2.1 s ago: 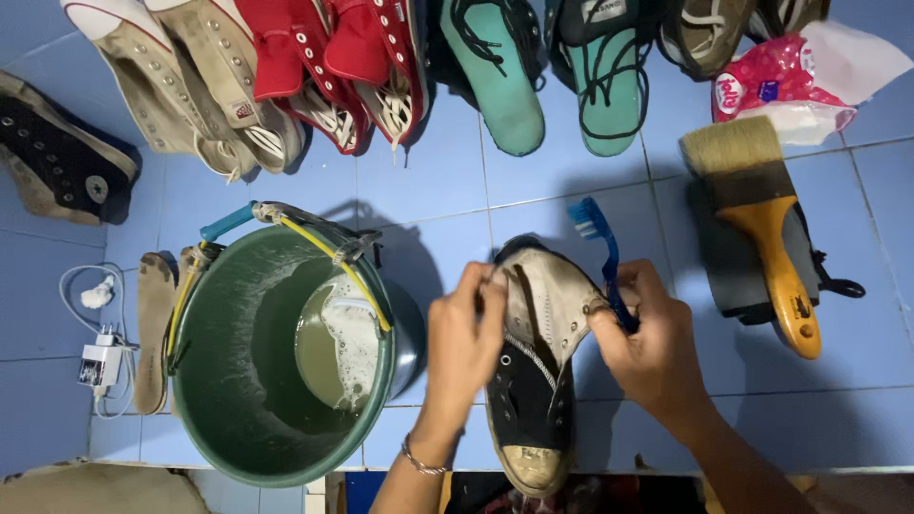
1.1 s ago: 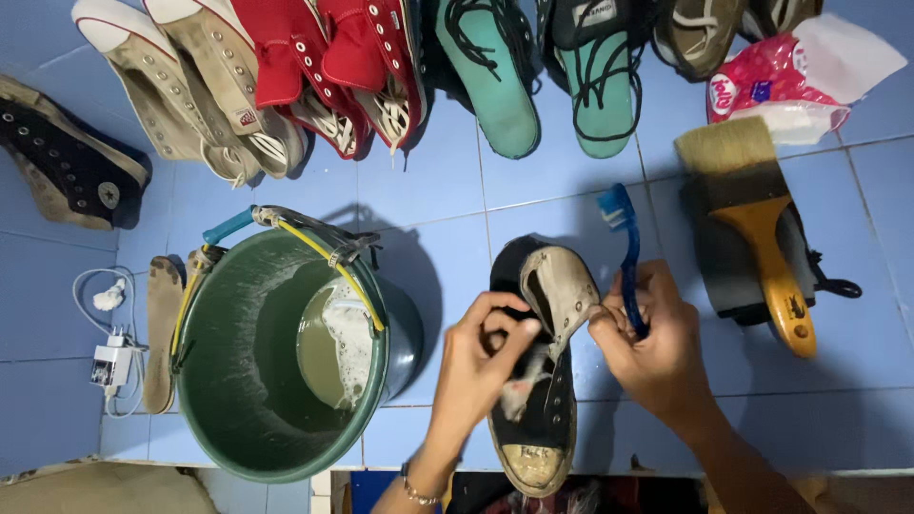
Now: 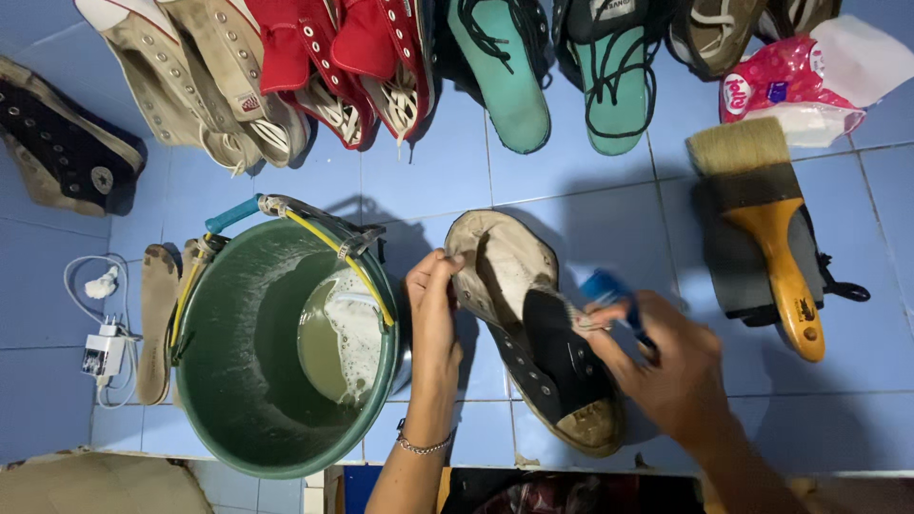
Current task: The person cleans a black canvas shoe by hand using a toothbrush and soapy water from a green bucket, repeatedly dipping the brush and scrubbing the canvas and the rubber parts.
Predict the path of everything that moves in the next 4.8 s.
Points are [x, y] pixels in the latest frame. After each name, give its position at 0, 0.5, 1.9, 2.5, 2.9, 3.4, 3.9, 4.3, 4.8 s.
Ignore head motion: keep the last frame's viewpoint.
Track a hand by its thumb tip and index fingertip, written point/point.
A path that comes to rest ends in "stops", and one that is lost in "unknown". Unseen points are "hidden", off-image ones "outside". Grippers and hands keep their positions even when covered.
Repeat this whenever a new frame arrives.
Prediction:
black high-top canvas shoe: [537, 337] [546, 336] [575, 348] [558, 337] [540, 354] [519, 351] [513, 353] [515, 347] [532, 347]
blue toothbrush: [626, 311] [516, 241] [573, 296] [556, 317] [551, 317] [545, 358] [558, 373] [558, 390] [550, 336]
left hand: [462, 268]/[447, 290] [470, 275]/[458, 298] [546, 286]/[552, 311] [524, 266]/[537, 243] [497, 268]/[519, 264] [483, 255]/[508, 255] [490, 258]/[505, 264] [490, 256]/[509, 257] [494, 276]/[485, 312]
right hand: [593, 334]/[601, 326] [517, 273]/[555, 246] [601, 364]/[592, 311] [612, 368]/[587, 327] [601, 368]/[571, 328] [611, 367]/[596, 360] [612, 384]/[605, 371] [611, 382]/[621, 398] [586, 364]/[599, 368]

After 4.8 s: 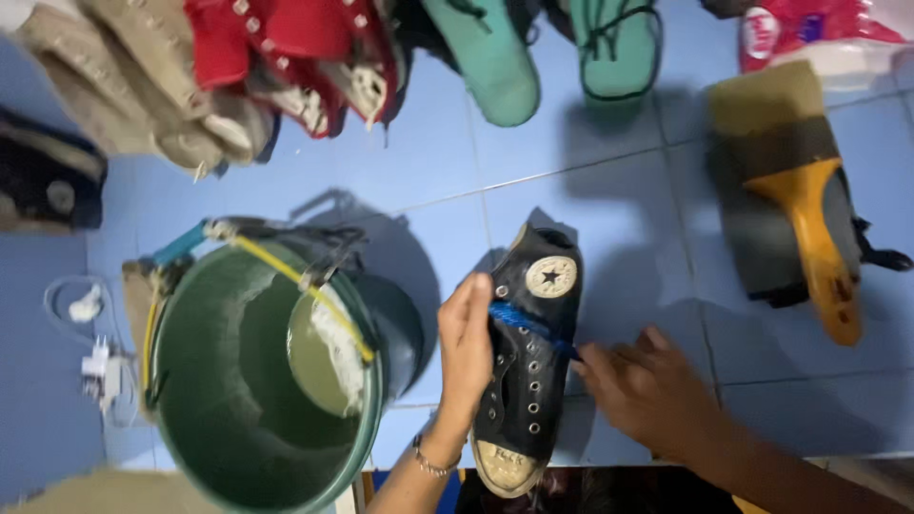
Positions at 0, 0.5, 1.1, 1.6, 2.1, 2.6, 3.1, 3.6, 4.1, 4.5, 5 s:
black high-top canvas shoe: [528, 363] [527, 364] [525, 372] [543, 380] [555, 396] [542, 400] [521, 403] [510, 394] [500, 387] stops
blue toothbrush: [550, 337] [561, 282] [582, 283] [636, 257] [652, 251] [601, 280] [604, 295] [565, 333] [568, 282] [566, 298] [579, 284]
left hand: [480, 287]/[475, 326] [460, 305]/[502, 319] [483, 307]/[469, 346] [543, 277]/[520, 294] [567, 288]/[536, 296] [562, 286]/[547, 322] [536, 312]/[535, 351] [508, 289]/[507, 330] [502, 278]/[515, 307] [497, 278]/[508, 304] [496, 281]/[503, 311]
right hand: [590, 365]/[604, 369] [592, 351]/[601, 356] [614, 330]/[632, 344] [666, 292]/[666, 283] [685, 250]/[721, 260] [630, 223]/[656, 246] [626, 248]/[655, 271] [608, 262]/[616, 276] [582, 254]/[601, 267] [582, 257]/[608, 264] [594, 237]/[619, 257]

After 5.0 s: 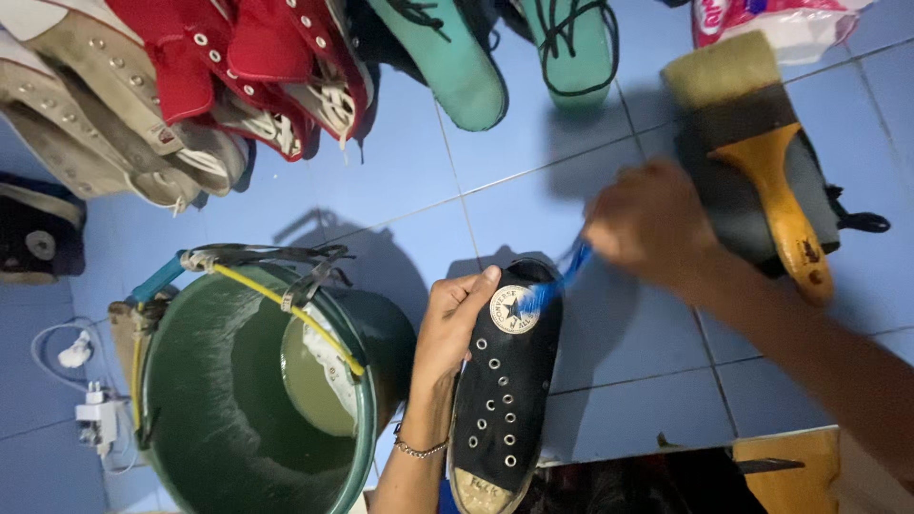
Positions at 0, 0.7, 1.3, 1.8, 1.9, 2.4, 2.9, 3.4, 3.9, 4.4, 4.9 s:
black high-top canvas shoe: [504, 388] [511, 387] [510, 388] [501, 389] [503, 386] [505, 386] [512, 386] [523, 376] [504, 371] [516, 349] [479, 409]
blue toothbrush: [568, 274] [541, 287] [565, 295] [570, 277] [567, 284] [561, 289] [584, 219] [568, 283] [562, 314] [643, 233] [243, 383]
left hand: [487, 280]/[497, 310] [487, 277]/[498, 319] [488, 277]/[502, 308] [481, 275]/[496, 301] [481, 274]/[495, 301] [480, 274]/[495, 300] [486, 302]/[488, 337] [498, 313]/[489, 291] [462, 292]/[462, 278] [530, 350]/[492, 298] outside
right hand: [577, 226]/[606, 243] [571, 223]/[590, 244] [585, 227]/[608, 245] [588, 223]/[607, 243] [582, 225]/[607, 250] [579, 236]/[601, 253] [607, 245]/[622, 266] [582, 367]/[574, 304] [587, 370]/[587, 340] [662, 294]/[635, 274] [369, 382]/[282, 362]

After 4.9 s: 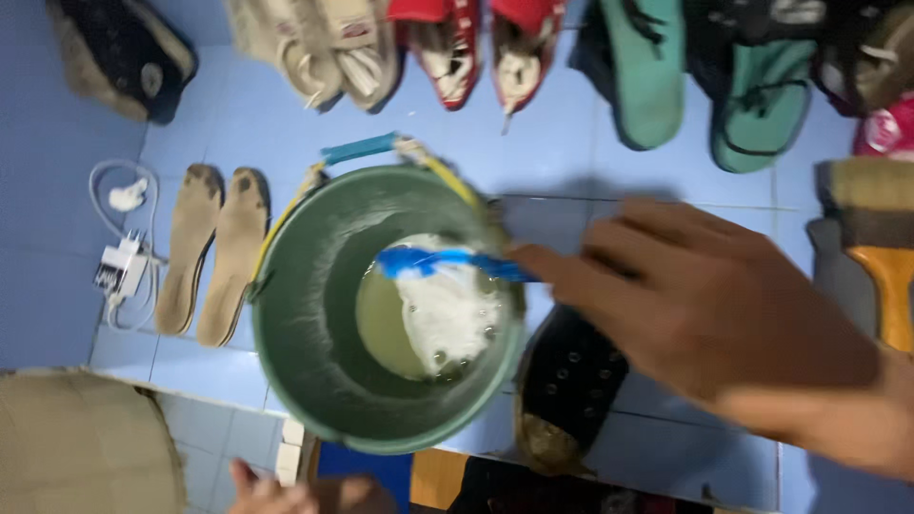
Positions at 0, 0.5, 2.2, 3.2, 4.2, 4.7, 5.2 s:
black high-top canvas shoe: [568, 383] [568, 383] [568, 383] [606, 350] [593, 351] [606, 370] [592, 367]
blue toothbrush: [464, 261] [415, 332] [428, 276] [702, 288] [687, 296] [689, 348] [616, 367]
left hand: [369, 478]/[352, 438] [312, 472]/[337, 404] [393, 470]/[396, 447] [697, 276]/[684, 241] [667, 302]/[641, 264] [703, 318]/[696, 317] [683, 316]/[657, 296]
right hand: [589, 306]/[524, 254] [454, 322]/[451, 336] [541, 298]/[485, 274] [700, 362]/[708, 309] [711, 357]/[687, 308] [732, 430]/[705, 367] [648, 452]/[637, 389]

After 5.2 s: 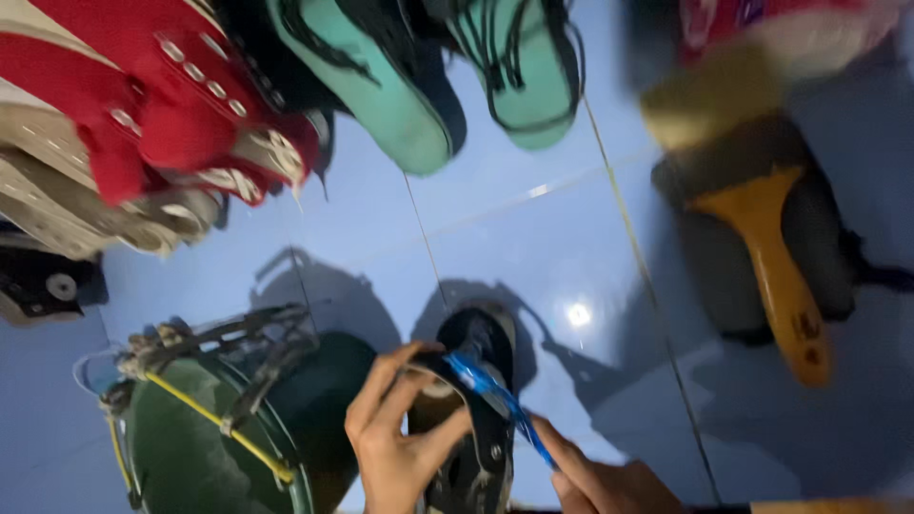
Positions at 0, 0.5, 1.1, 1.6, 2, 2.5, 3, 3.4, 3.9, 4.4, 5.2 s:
black high-top canvas shoe: [477, 421] [468, 412] [462, 412] [477, 442] [469, 455] [483, 476] [489, 437] [485, 456] [489, 410] [486, 400] [496, 402]
blue toothbrush: [510, 404] [504, 380] [506, 387] [520, 379] [623, 330] [491, 289] [487, 305] [473, 346] [597, 301] [517, 338] [486, 387]
left hand: [477, 397]/[446, 384] [461, 397]/[421, 384] [455, 407]/[426, 405] [445, 426]/[482, 391] [407, 420]/[436, 372] outside/[446, 485] [567, 490]/[533, 413] [496, 482]/[498, 476] [469, 419]/[472, 366] [461, 407]/[461, 350] [493, 430]/[486, 400]
right hand: [555, 491]/[535, 420] [559, 456]/[532, 401] [527, 480]/[523, 406] [451, 499]/[507, 408] [546, 414]/[575, 401] [485, 397]/[505, 376] [492, 430]/[527, 409] [487, 475]/[525, 449] [621, 402]/[601, 343] [550, 434]/[536, 369] [539, 462]/[509, 397]

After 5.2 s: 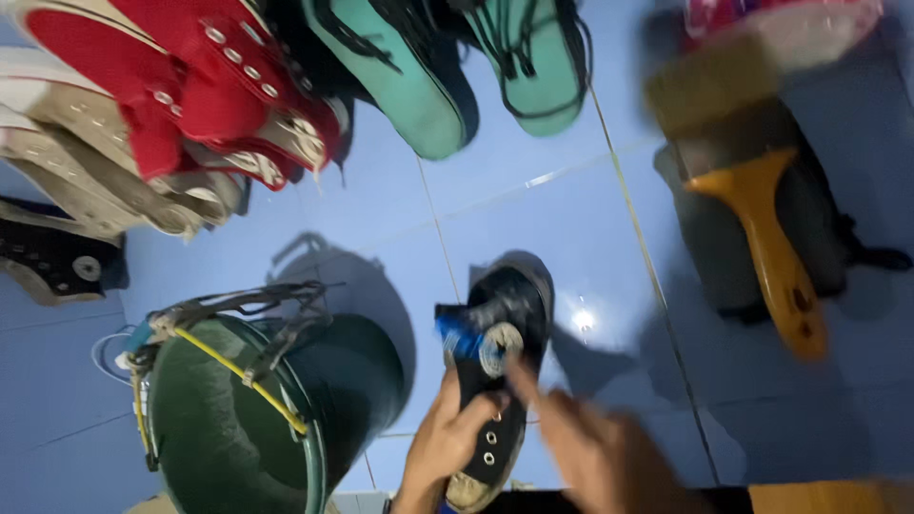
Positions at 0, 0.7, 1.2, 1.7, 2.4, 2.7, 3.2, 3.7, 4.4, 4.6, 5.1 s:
black high-top canvas shoe: [500, 378] [491, 391] [484, 378] [484, 377] [477, 369] [476, 374] [478, 365] [483, 372] [471, 359] [471, 367] [481, 385]
blue toothbrush: [491, 357] [500, 353] [490, 324] [497, 336] [494, 306] [487, 335] [515, 295] [515, 372] [506, 349] [508, 343] [541, 333]
left hand: [497, 404]/[491, 378] [441, 329]/[435, 347] [429, 336]/[443, 321] [431, 326]/[433, 324] [461, 332]/[442, 369] [459, 342]/[444, 370] [470, 351]/[455, 379] [474, 356]/[456, 387] [478, 374]/[464, 363] [480, 379]/[446, 371] [488, 409]/[510, 368]
right hand: [540, 429]/[513, 365] [556, 418]/[527, 361] [546, 412]/[513, 364] [563, 354]/[531, 342] [562, 376]/[519, 320] [570, 387]/[533, 336] [547, 349]/[562, 397] [580, 420]/[561, 360] [559, 421]/[536, 378] [556, 400]/[535, 358] [577, 338]/[582, 302]

